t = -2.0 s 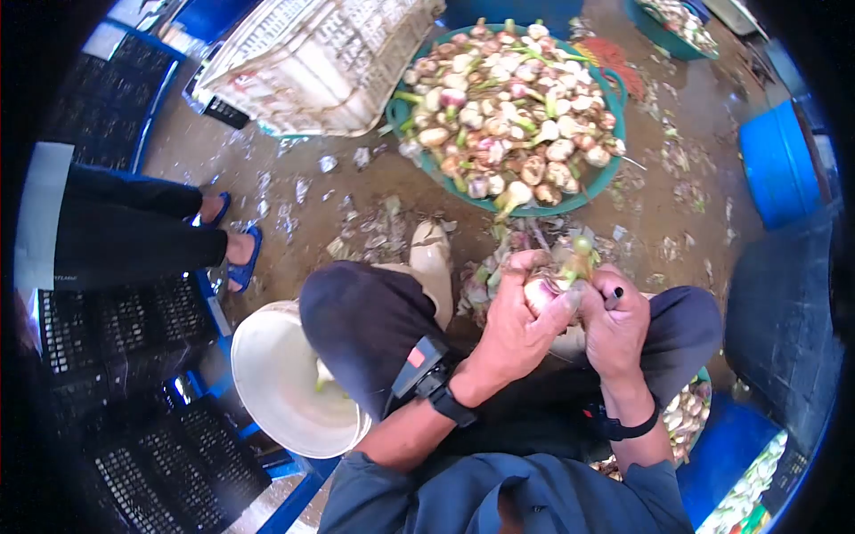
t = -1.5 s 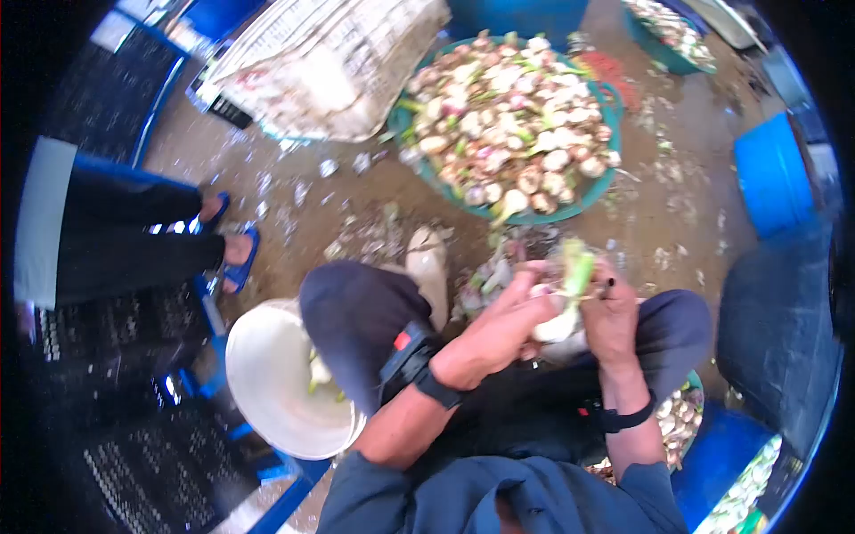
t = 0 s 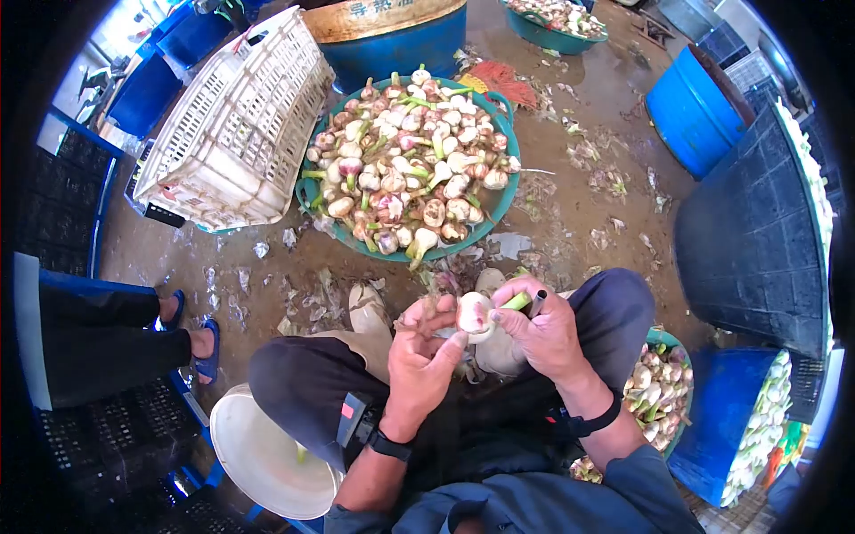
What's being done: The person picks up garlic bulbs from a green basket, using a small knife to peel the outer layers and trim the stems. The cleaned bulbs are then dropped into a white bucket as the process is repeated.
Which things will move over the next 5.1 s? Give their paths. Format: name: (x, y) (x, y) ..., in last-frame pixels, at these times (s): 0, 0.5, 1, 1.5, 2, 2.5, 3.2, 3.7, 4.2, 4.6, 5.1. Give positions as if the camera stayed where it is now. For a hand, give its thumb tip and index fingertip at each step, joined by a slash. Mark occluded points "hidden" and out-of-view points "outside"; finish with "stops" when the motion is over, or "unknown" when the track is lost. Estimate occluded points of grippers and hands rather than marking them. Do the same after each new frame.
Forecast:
small metal knife: (537, 303) (494, 319) (521, 278) (507, 269) (260, 331) (478, 159) (434, 116) (434, 129) (420, 293) (498, 310) (485, 316)
purple-streaked garlic bulb with green stem: (477, 314) (474, 330) (476, 317) (477, 330) (243, 402) hidden hidden hidden hidden hidden hidden
pinkish garlic bulb with green stem: hidden hidden hidden hidden hidden hidden hidden (431, 150) (388, 319) (428, 354) (437, 357)
left hand: (463, 338)/(440, 299) (471, 350)/(469, 331) (458, 338)/(456, 321) (440, 346)/(435, 323) (473, 373)/(467, 353) (402, 388)/(400, 367) (395, 334)/(389, 314) (389, 324)/(383, 306) (372, 316)/(381, 289) (391, 326)/(435, 330) (409, 329)/(435, 346)
right hand: (494, 315)/(500, 301) (477, 332)/(471, 308) (485, 291)/(486, 280) (483, 275)/(482, 282) (250, 381)/(254, 353) (472, 184)/(480, 184) (430, 129)/(433, 110) (417, 142)/(431, 140) (397, 290)/(413, 313) (520, 260)/(483, 309) (463, 302)/(461, 324)

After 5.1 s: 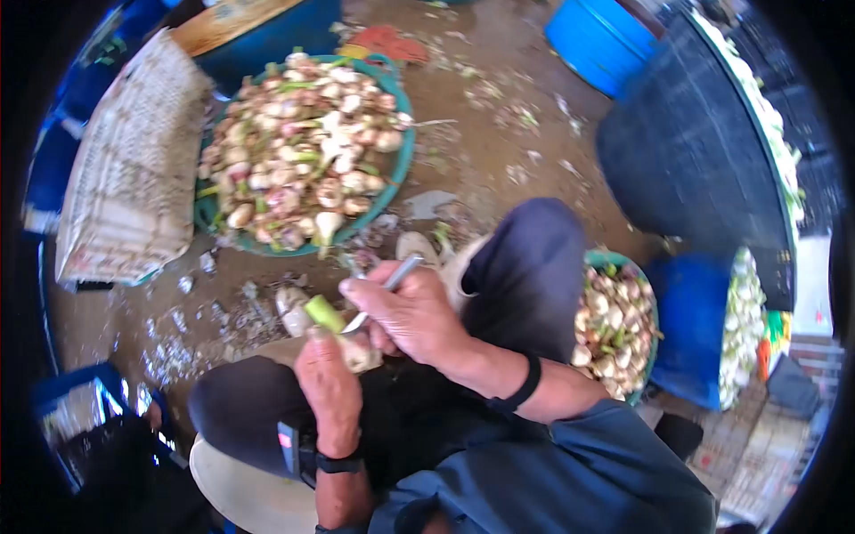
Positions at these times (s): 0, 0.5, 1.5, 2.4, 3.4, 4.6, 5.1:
small metal knife: (385, 292) (381, 293) (382, 290) (418, 257) (389, 229) (304, 83) (274, 95)
pinkish garlic bulb with green stem: (354, 348) (354, 352) (387, 346) (395, 315) (375, 269) (188, 445) hidden
left hand: (314, 328)/(350, 336) (304, 333)/(320, 307) (360, 340)/(399, 340) (331, 330)/(342, 323) (365, 339)/(362, 336) (368, 360)/(362, 346) (329, 335)/(329, 315)
right hand: (354, 285)/(362, 308) (357, 315)/(366, 317) (369, 304)/(370, 298) (405, 263)/(395, 270) (356, 245)/(365, 253) (292, 102)/(307, 106) (272, 103)/(280, 99)

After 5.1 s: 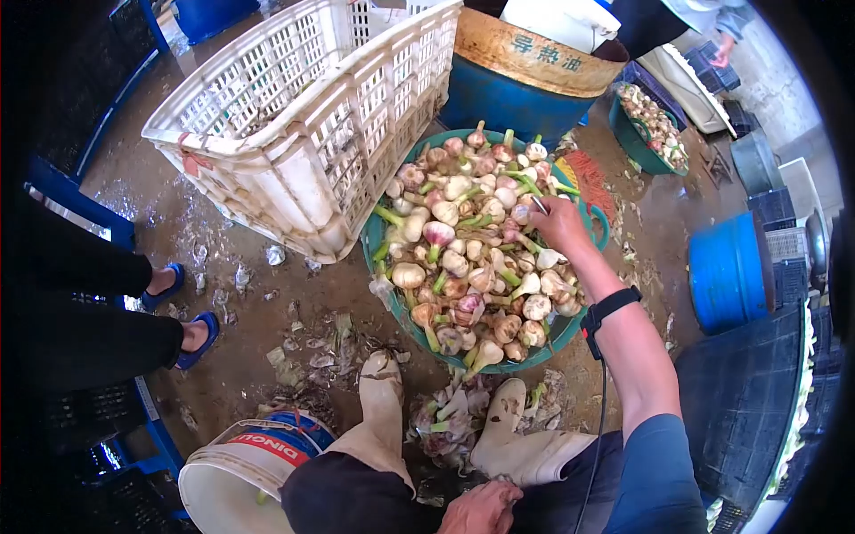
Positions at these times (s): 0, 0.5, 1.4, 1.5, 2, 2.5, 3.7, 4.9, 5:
small metal knife: (540, 206) (453, 218) (429, 236) (459, 244) (533, 497) (604, 505) (552, 509) (548, 500) (548, 490)
white garlic bulb with long green stem: (413, 227) (413, 227) (432, 239) (459, 251) (520, 489) (507, 493) (494, 506) (503, 506) (509, 509)
left hand: (509, 505)/(516, 489) (521, 491)/(519, 473) (513, 501)/(510, 484) (512, 499)/(509, 486) (512, 496)/(525, 467) (505, 489)/(518, 480) (483, 493)/(492, 486) (533, 520)/(516, 487) (517, 515)/(533, 500)
right hand: (534, 213)/(538, 213) (451, 226)/(457, 225) (440, 254)/(445, 238) (464, 273)/(473, 256) (531, 523)/(543, 485) (623, 489)/(586, 506) (541, 513)/(547, 506) (540, 510)/(537, 497) (537, 502)/(533, 486)

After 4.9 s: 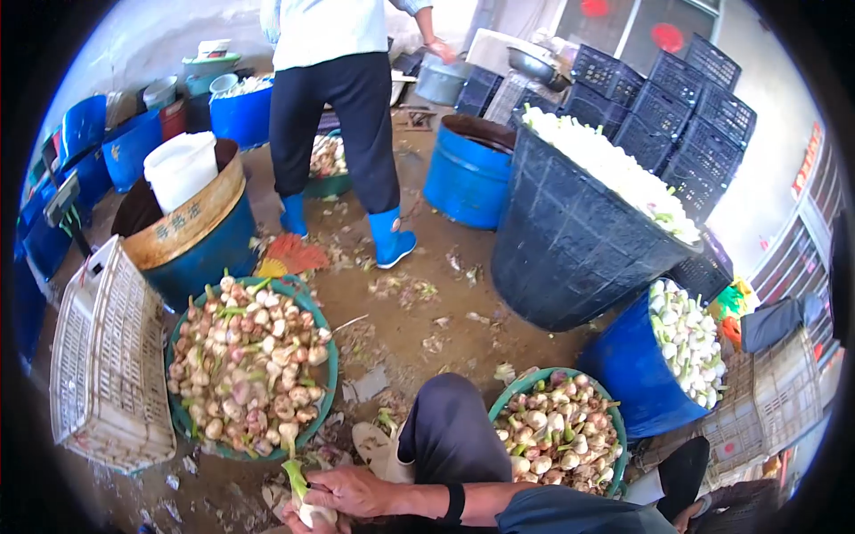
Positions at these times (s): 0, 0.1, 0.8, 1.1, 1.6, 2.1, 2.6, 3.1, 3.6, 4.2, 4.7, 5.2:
small metal knife: (321, 489) (330, 482) (342, 480) (345, 465) (335, 449) (338, 499) (351, 464) (350, 459) (327, 419) (267, 394) (235, 378) (201, 418)
white garlic bulb with long green stem: (315, 513) (322, 512) (330, 508) (338, 500) (356, 512) (328, 505) (357, 497) (349, 499) (300, 462) hidden hidden hidden
left hand: (320, 508)/(301, 494) (300, 510)/(318, 496) (332, 504)/(325, 497) (322, 502)/(333, 491) (352, 514)/(356, 506) (336, 506)/(310, 489) (359, 521)/(361, 516) (336, 511)/(335, 513) (368, 504)/(362, 512) (363, 513)/(357, 500) (357, 513)/(351, 502) (347, 505)/(344, 500)
right hand: (310, 498)/(317, 492) (319, 495)/(321, 487) (331, 492)/(335, 483) (332, 478)/(327, 475) (329, 460)/(331, 450) (330, 513)/(327, 494) (350, 478)/(343, 481) (335, 474)/(342, 478) (302, 431)/(310, 436) (244, 503)/(247, 502) (238, 392)/(248, 388) (206, 409)/(209, 408)

